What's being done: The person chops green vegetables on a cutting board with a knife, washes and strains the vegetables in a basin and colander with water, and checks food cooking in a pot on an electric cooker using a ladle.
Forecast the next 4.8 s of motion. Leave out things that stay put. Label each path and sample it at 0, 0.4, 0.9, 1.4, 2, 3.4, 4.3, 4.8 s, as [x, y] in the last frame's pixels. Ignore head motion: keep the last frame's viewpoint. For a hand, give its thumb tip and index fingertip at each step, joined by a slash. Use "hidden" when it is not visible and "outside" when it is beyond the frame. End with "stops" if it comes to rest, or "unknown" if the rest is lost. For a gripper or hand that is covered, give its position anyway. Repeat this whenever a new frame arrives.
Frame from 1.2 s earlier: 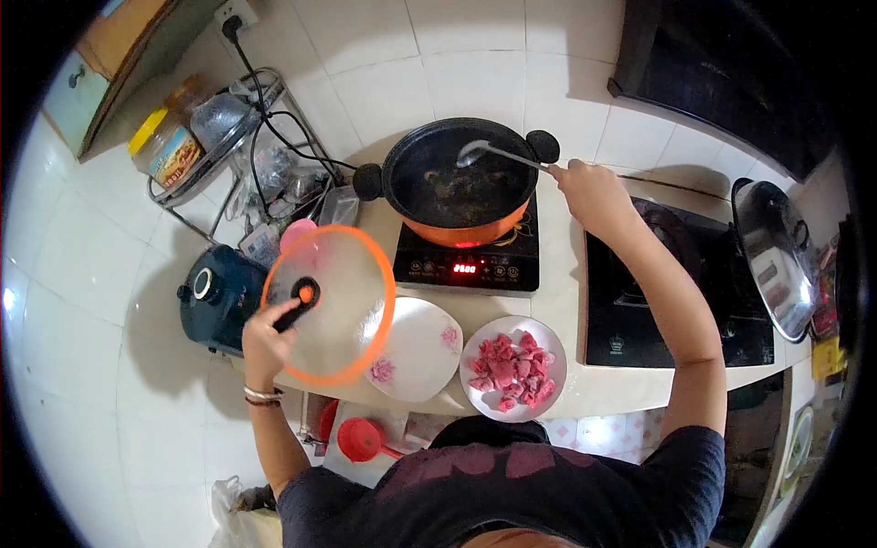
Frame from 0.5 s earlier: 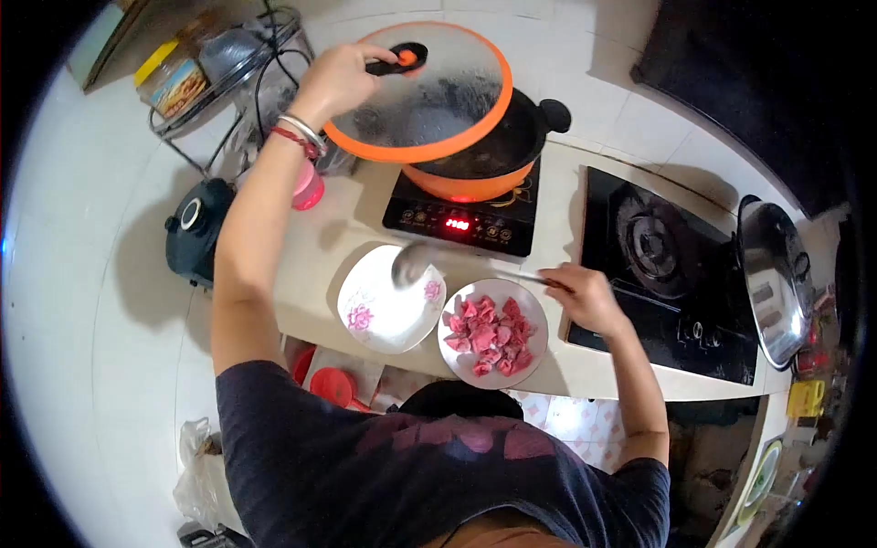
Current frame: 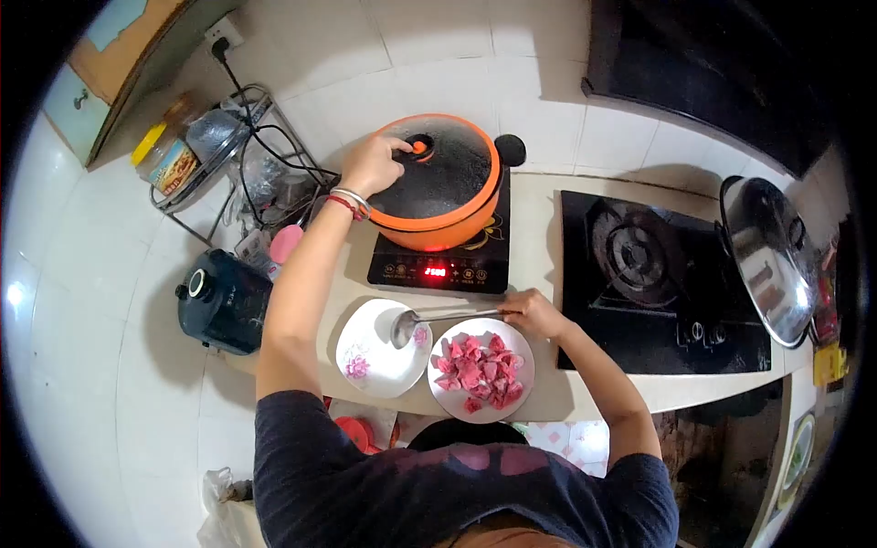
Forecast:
glass pot lid with orange rim: [430, 170] [434, 177] [442, 178] [565, 213] stops
metal ladle: [441, 319] [446, 317] [489, 325] hidden hidden hidden hidden hidden
left hand: [396, 170]/[407, 151] [399, 173]/[410, 156] [410, 191]/[409, 161] [729, 439]/[742, 425] [795, 458]/[795, 456] [779, 456]/[778, 454] [777, 459]/[779, 458] [776, 464]/[783, 455]
right hand: [506, 321]/[500, 310] [513, 316]/[507, 305] [632, 412]/[633, 406] [659, 522]/[662, 519] [732, 520]/[733, 519] [777, 475]/[780, 468] stops

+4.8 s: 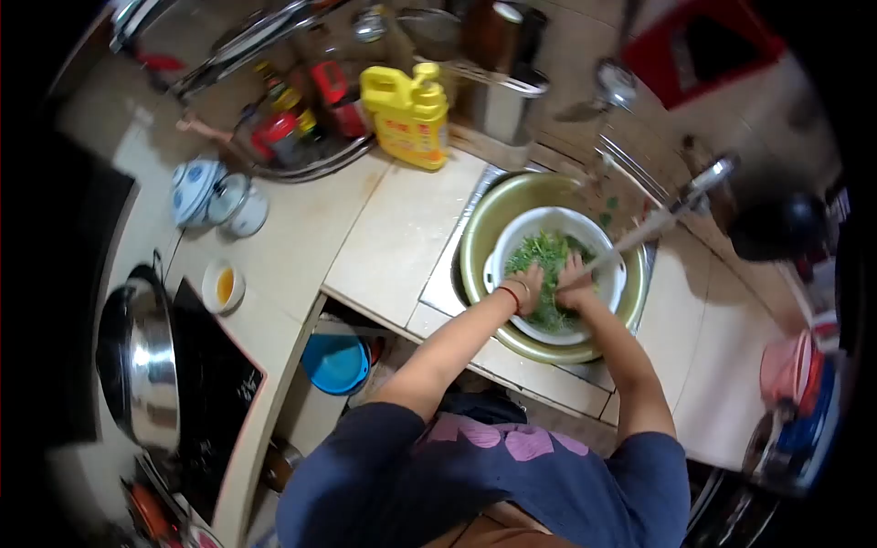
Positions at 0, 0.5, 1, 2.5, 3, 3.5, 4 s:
white plastic colander: [555, 274] [555, 274] [555, 274] [640, 285] [707, 310] [722, 314] [722, 314]
chopped green vegetables: [550, 274] [550, 272] [556, 285] [645, 297] [703, 314] [718, 316] [718, 316]
left hand: [528, 301]/[536, 266] [532, 270]/[531, 256] [538, 268]/[540, 267] [560, 264]/[566, 260] [571, 266]/[573, 271] [529, 267]/[527, 254] [477, 238]/[463, 218]
right hand: [549, 297]/[555, 264] [543, 301]/[534, 266] [570, 268]/[579, 251] [701, 296]/[710, 290] [735, 352]/[740, 347] [660, 225]/[676, 220] [621, 341]/[632, 331]

